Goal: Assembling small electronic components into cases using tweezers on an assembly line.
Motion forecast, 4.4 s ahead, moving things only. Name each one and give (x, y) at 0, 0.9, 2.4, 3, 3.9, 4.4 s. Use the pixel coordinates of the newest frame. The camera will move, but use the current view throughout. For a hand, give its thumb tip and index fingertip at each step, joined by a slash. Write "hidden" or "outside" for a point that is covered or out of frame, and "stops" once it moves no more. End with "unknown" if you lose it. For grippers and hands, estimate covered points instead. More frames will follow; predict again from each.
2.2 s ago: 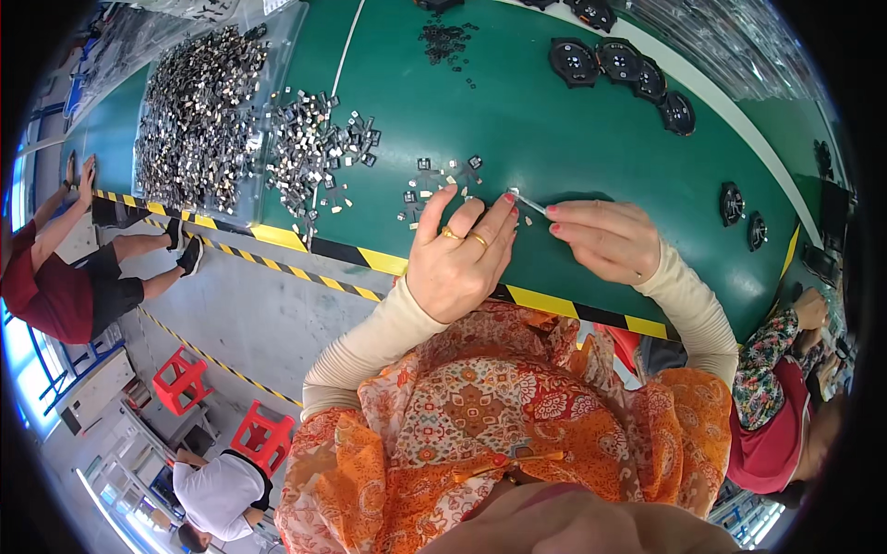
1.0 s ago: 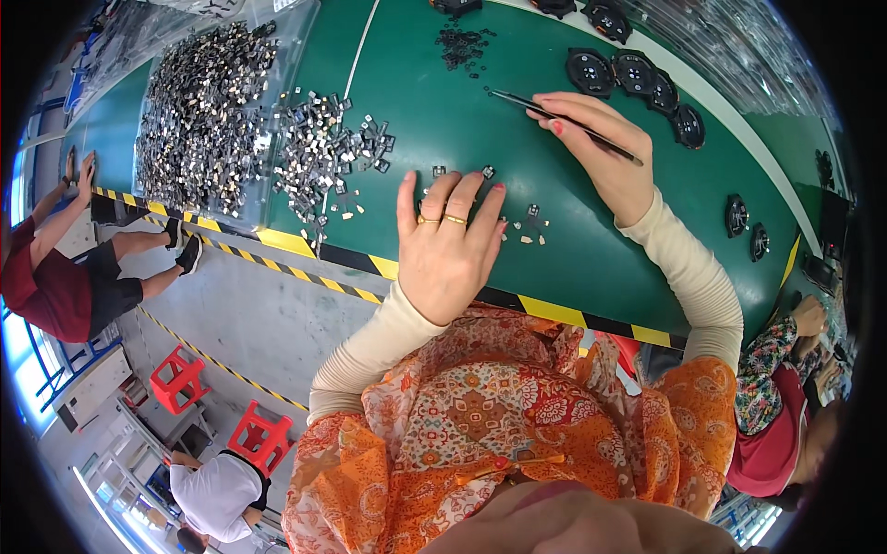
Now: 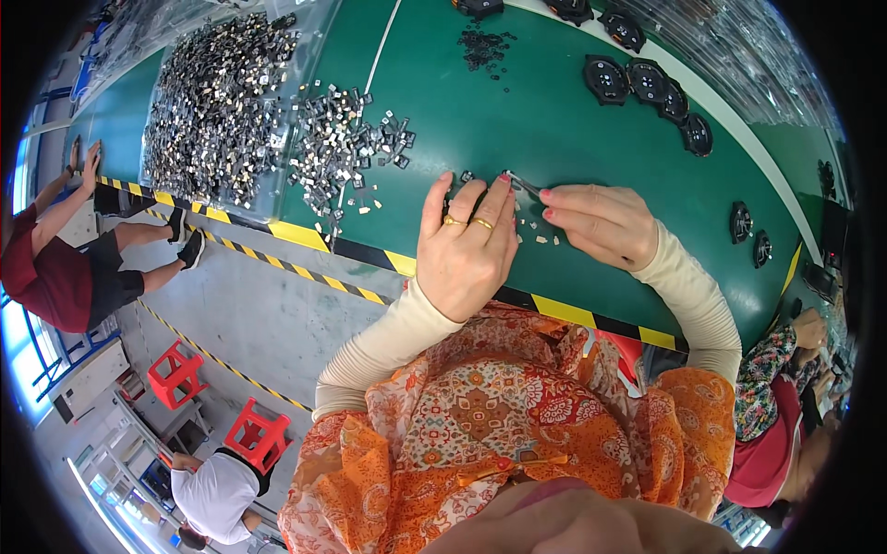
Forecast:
metal tweezers: (529, 188) (536, 183) (582, 197) (577, 132) (532, 223) (539, 216)
left hand: (502, 224)/(510, 193) (500, 223)/(509, 187) (497, 217)/(508, 187) (491, 215)/(505, 183) (502, 248)/(510, 226) (501, 249)/(512, 226)
right hand: (570, 228)/(552, 212) (577, 217)/(560, 202) (583, 203)/(565, 192) (572, 135)/(556, 113) (567, 263)/(553, 249) (575, 250)/(556, 241)

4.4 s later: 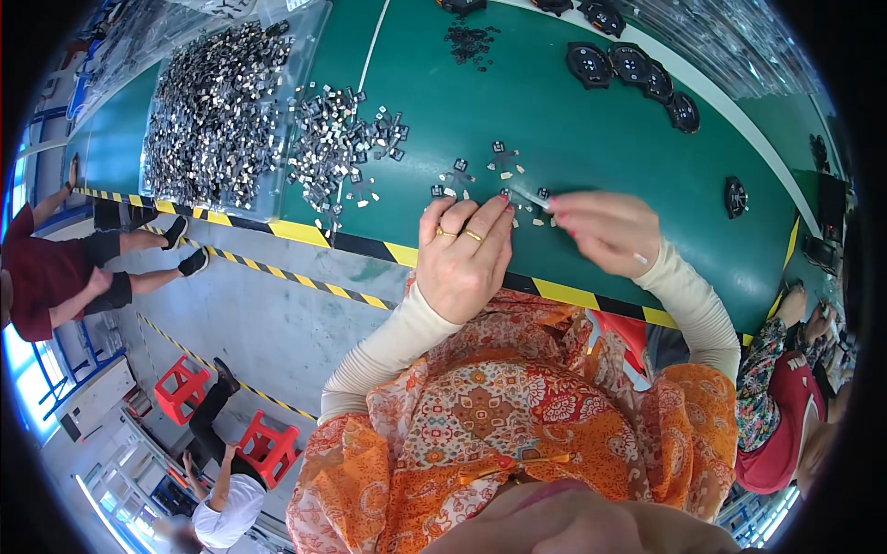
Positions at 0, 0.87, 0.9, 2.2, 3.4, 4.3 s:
metal tweezers: (535, 201) (560, 110) (548, 120) (500, 183) (575, 173) (575, 169)
left hand: (500, 236)/(509, 212) (471, 212)/(475, 187) (471, 212)/(474, 188) (470, 219)/(475, 190) (464, 208)/(468, 190) (503, 144)/(502, 133)
right hand: (572, 233)/(553, 224) (549, 123)/(528, 102) (550, 134)/(528, 114) (545, 213)/(524, 200) (575, 180)/(560, 162) (580, 178)/(562, 172)

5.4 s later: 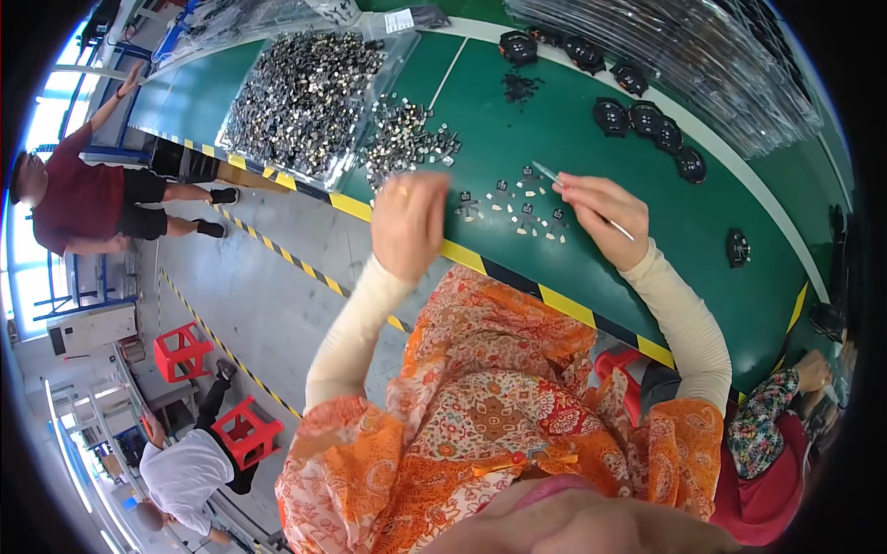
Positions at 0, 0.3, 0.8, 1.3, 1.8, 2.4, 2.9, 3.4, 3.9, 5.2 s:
metal tweezers: (582, 199) (497, 198) (494, 204) (505, 201) (495, 204) (496, 208) (495, 207) (499, 207) (503, 207) (511, 203)
left hand: (443, 195)/(444, 174) (469, 224)/(474, 211) stops
right hand: (581, 197)/(565, 184) (535, 231)/(513, 219) (534, 241)/(510, 226) (534, 237)/(516, 220) (532, 240)/(512, 224) (531, 241)/(510, 225) (531, 238)/(511, 224) (533, 235)/(515, 220) (533, 233)/(516, 217) (542, 223)/(524, 209)

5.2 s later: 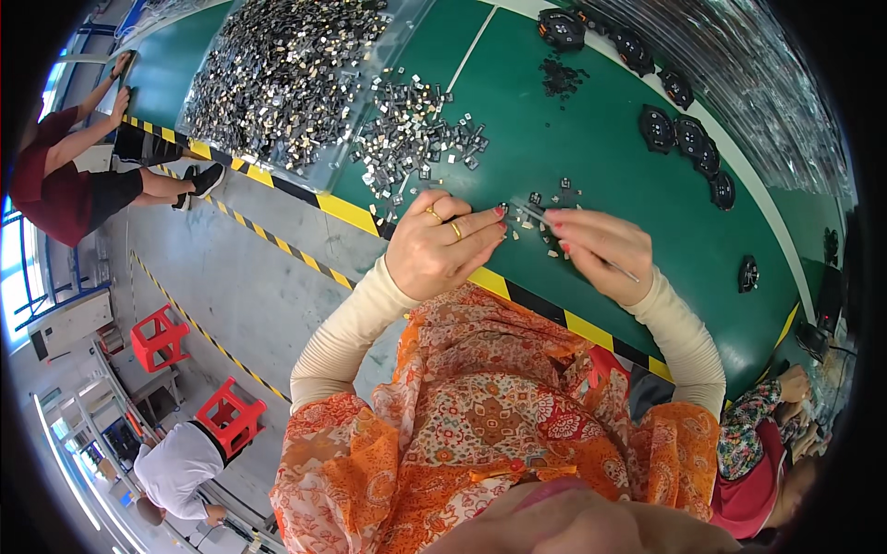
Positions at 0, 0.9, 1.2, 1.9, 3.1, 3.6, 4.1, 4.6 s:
metal tweezers: (541, 217) (551, 216) (572, 236) (549, 215) (553, 215) (648, 137) (626, 258) (605, 265)
left hand: (485, 242)/(495, 227) (511, 235)/(526, 216) (513, 236)/(525, 218) (510, 236)/(527, 218) (510, 232)/(525, 216) (509, 230)/(522, 216) (532, 252)/(553, 238) (530, 254)/(550, 238)
right hand: (571, 242)/(557, 229) (583, 260)/(570, 243) (581, 252)/(569, 233) (579, 260)/(565, 241) (587, 242)/(572, 230) (661, 167)/(652, 149) (622, 261)/(616, 244) (601, 274)/(591, 257)

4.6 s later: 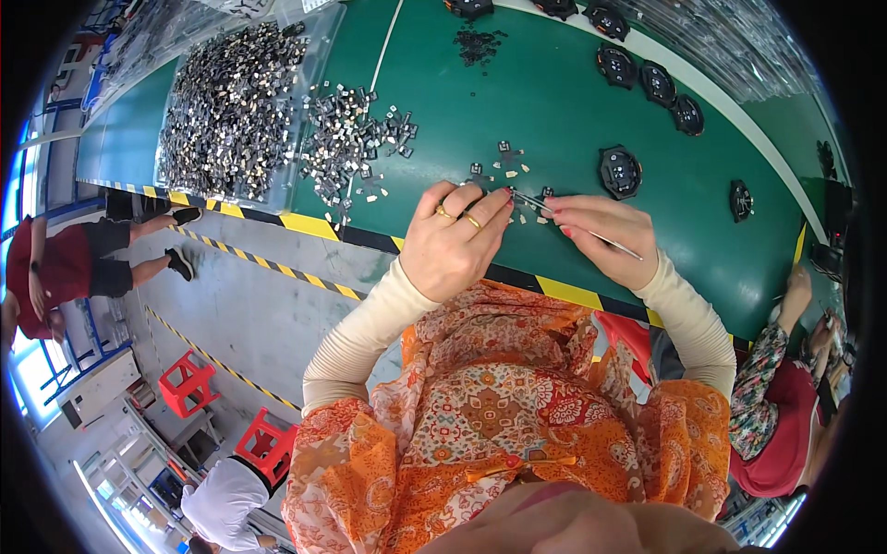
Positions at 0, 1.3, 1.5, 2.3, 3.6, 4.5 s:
metal tweezers: (571, 222) (538, 211) (538, 210) (590, 223) (650, 279) (599, 263)
round black watch case: (619, 172) (619, 172) (619, 172) (619, 172) (602, 257) (602, 252)
small flex cable component: (546, 199) (546, 199) (546, 199) (546, 199) (601, 253) hidden
left hand: (494, 226)/(509, 206) (494, 228)/(503, 212) (493, 231)/(504, 214) (518, 241)/(536, 222) (555, 281)/(583, 268) (554, 283)/(582, 264)
right hand: (570, 231)/(553, 216) (575, 236)/(557, 225) (571, 238)/(557, 225) (606, 258)/(594, 242) (649, 273)/(662, 277) (606, 262)/(607, 237)

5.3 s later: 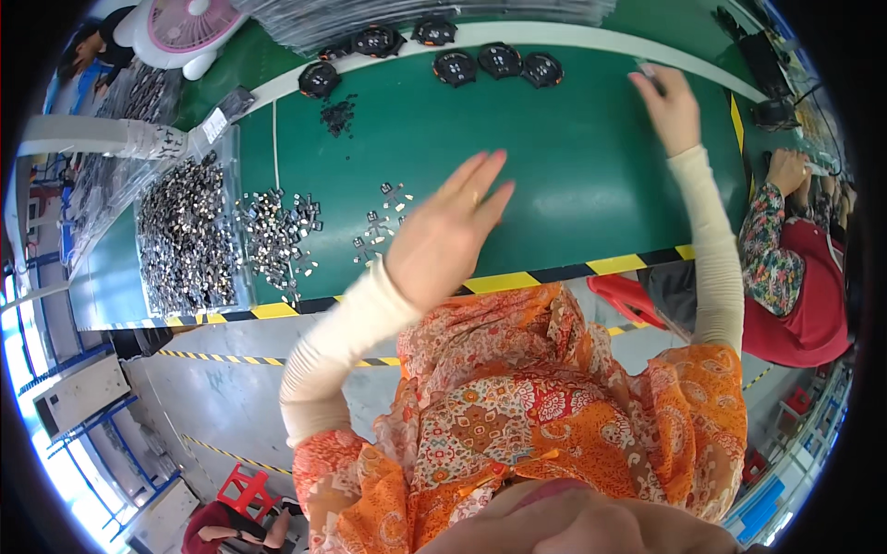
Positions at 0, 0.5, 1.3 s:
metal tweezers: (651, 75) (723, 105) hidden
round black watch case: (651, 83) (766, 173) (766, 173)
right hand: (635, 78)/(646, 67) (680, 63)/(678, 30) unknown

